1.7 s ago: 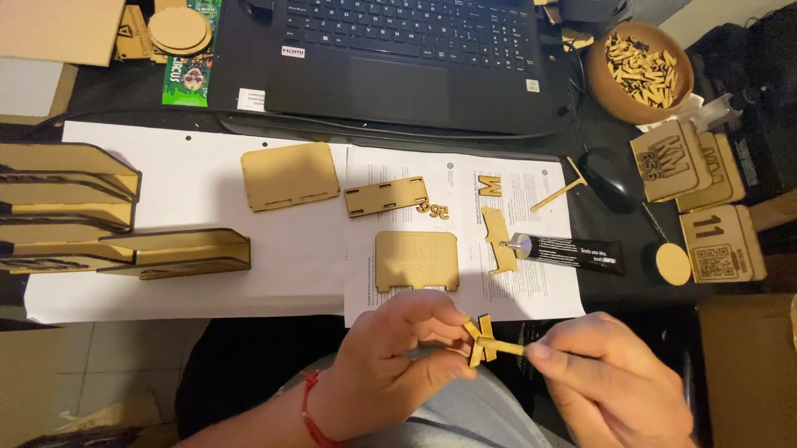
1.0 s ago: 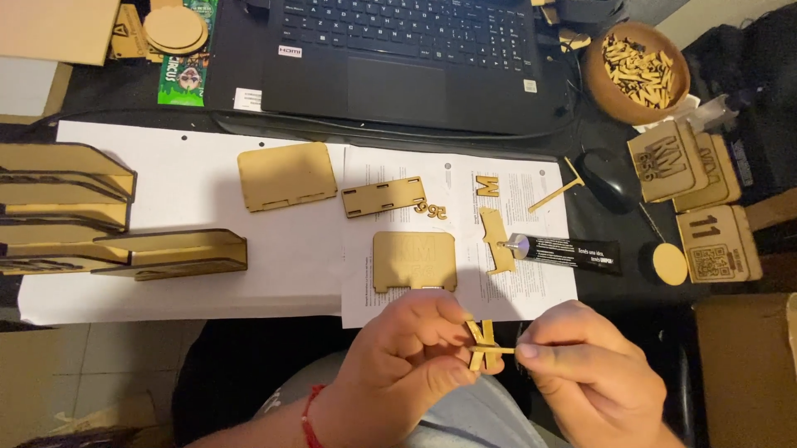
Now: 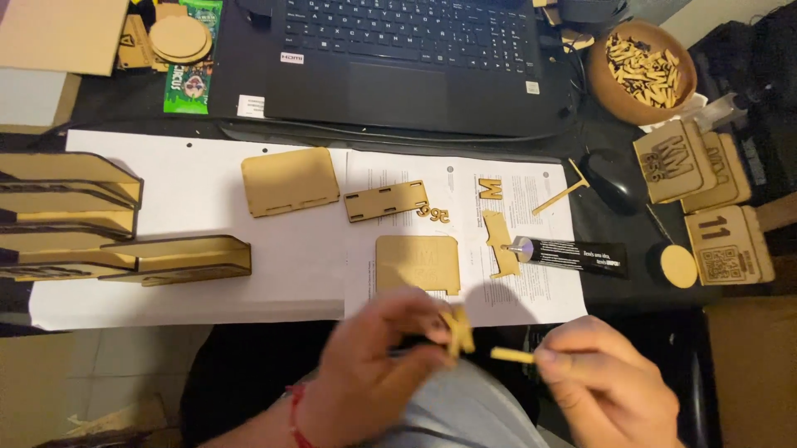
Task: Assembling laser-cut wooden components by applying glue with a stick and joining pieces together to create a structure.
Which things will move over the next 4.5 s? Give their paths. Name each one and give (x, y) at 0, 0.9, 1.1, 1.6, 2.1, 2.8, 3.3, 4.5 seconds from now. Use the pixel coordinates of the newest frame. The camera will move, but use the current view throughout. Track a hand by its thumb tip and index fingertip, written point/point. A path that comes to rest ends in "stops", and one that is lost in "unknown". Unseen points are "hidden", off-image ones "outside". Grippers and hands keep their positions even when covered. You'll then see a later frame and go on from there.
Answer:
wooden letter K: (457, 333) (410, 253) (409, 252) (406, 239) (403, 230) (404, 234) (404, 237) (399, 226)
thin wooden glue stick: (517, 356) (457, 250) (457, 249) (468, 263) hidden hidden hidden (434, 268)
left hand: (449, 351)/(443, 313) (414, 258)/(399, 252) (415, 263)/(411, 243) (395, 249)/(397, 230) (404, 244)/(399, 222) (403, 228)/(401, 222) (402, 226)/(397, 225) (389, 216)/(388, 224)
right hand: (541, 366)/(538, 366) (472, 266)/(462, 243) (472, 266)/(463, 247) (463, 265)/(468, 280) (439, 269)/(449, 280) (425, 281)/(441, 292) (421, 286)/(440, 295) (412, 246)/(429, 265)

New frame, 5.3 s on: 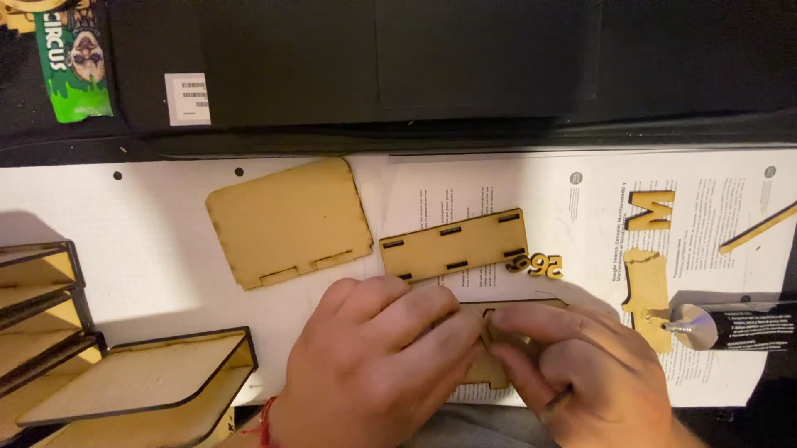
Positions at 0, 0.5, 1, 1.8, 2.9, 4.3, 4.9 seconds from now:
wooden letter M: (649, 210) (649, 210) (649, 210) (649, 210) (666, 214) (513, 446) outside
thin wooden glue stick: (557, 401) (528, 405) (530, 398) hidden outside (746, 296) (766, 292)
left hand: (475, 326)/(471, 325) (477, 321)/(472, 321) (475, 320)/(463, 326) (454, 404)/(455, 386) (634, 215)/(647, 245) outside outside
right hand: (498, 341)/(556, 386) (495, 346)/(537, 376) (499, 339)/(540, 377) outside outside (760, 275)/(760, 308) (745, 304)/(796, 288)

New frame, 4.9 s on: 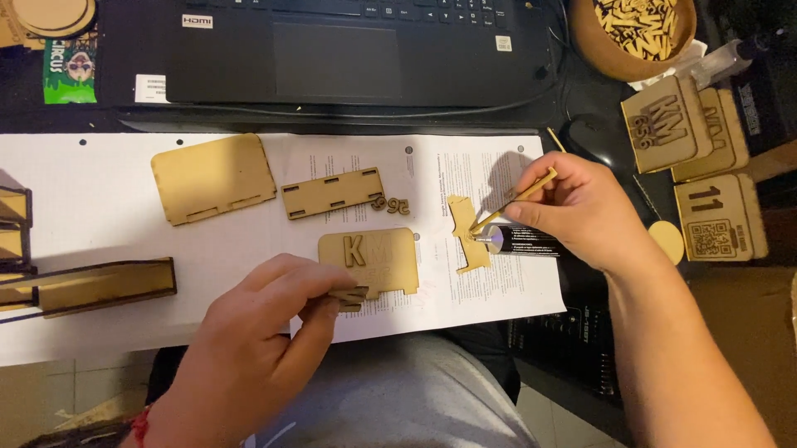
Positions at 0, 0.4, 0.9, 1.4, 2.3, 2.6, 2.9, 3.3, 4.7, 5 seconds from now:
wooden letter M: (349, 297) (345, 304) (344, 308) (337, 309) (355, 321) (369, 311) (409, 298) (427, 317) (404, 344) (403, 345)
thin wooden glue stick: (513, 202) (510, 203) (498, 209) (495, 209) (523, 205) (533, 205) (515, 287) (506, 324) (463, 343) (456, 340)
left hand: (329, 304)/(348, 286) (325, 311)/(345, 292) (325, 314)/(343, 296) (316, 317)/(336, 297) (335, 323)/(356, 309) (356, 316)/(372, 293) (400, 321)/(405, 276) (406, 347)/(420, 301) (371, 359)/(392, 334) (371, 355)/(389, 334)
right hand: (509, 214)/(522, 194) (513, 210)/(519, 194) (519, 208)/(508, 199) (517, 200)/(509, 203) (552, 206)/(541, 227) (560, 217)/(539, 237) (544, 296)/(523, 281) (509, 349)/(494, 339) (469, 355)/(463, 342) (491, 348)/(483, 334)

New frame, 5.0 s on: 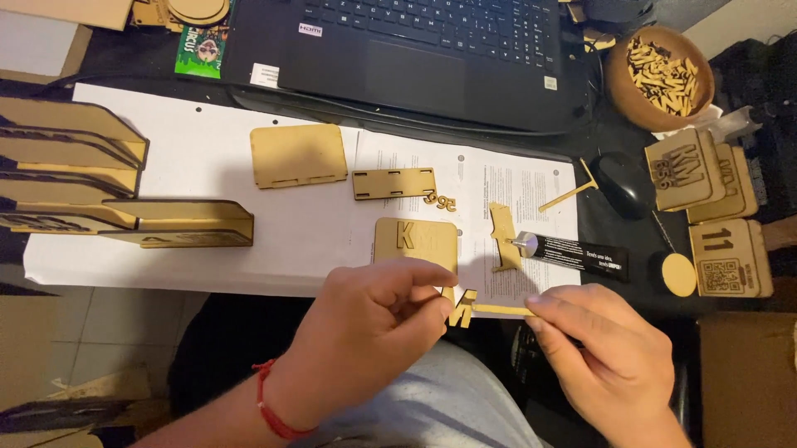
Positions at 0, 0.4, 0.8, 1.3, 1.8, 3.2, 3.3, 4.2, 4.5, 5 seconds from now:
wooden letter M: (460, 307) (457, 306) (458, 305) (457, 302) (458, 305) (459, 308) (460, 307) (459, 288) (470, 286) (490, 325)
thin wooden glue stick: (506, 310) (508, 307) (508, 300) (491, 314) (509, 318) (499, 331) (512, 326) (519, 320) (513, 313) (537, 314)
left hand: (440, 303)/(453, 292) (438, 304)/(454, 288) (435, 298)/(454, 289) (434, 298)/(456, 295) (433, 299)/(454, 294) (439, 298)/(454, 293) (441, 299)/(452, 295) (439, 296)/(450, 279) (454, 304)/(450, 287) (476, 354)/(470, 340)
right hand: (536, 319)/(531, 306) (542, 320)/(536, 305) (543, 316)/(539, 300) (525, 325)/(517, 307) (544, 328)/(539, 312) (537, 338)/(520, 323) (550, 331)/(533, 328) (546, 337)/(533, 326) (516, 330)/(492, 322) (535, 328)/(511, 324)

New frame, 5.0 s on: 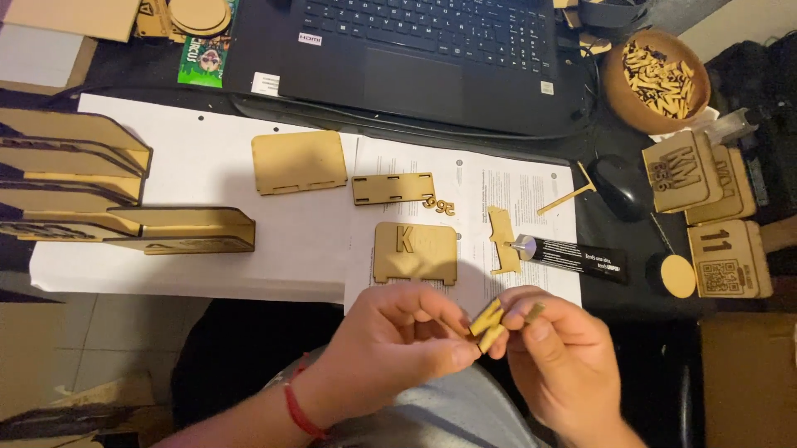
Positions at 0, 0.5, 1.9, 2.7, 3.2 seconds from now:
wooden letter M: (487, 325) (475, 342) (466, 329) (429, 299) (421, 300)
thin wooden glue stick: (533, 314) (518, 331) (516, 336) (526, 277) (551, 225)
left hand: (473, 353)/(467, 340) (472, 373)/(490, 320) (455, 357)/(466, 304) (424, 334)/(423, 279) (417, 336)/(415, 278)
right hand: (531, 328)/(507, 324) (516, 333)/(494, 335) (549, 354)/(539, 336) (547, 302)/(539, 306) (580, 228)/(574, 221)

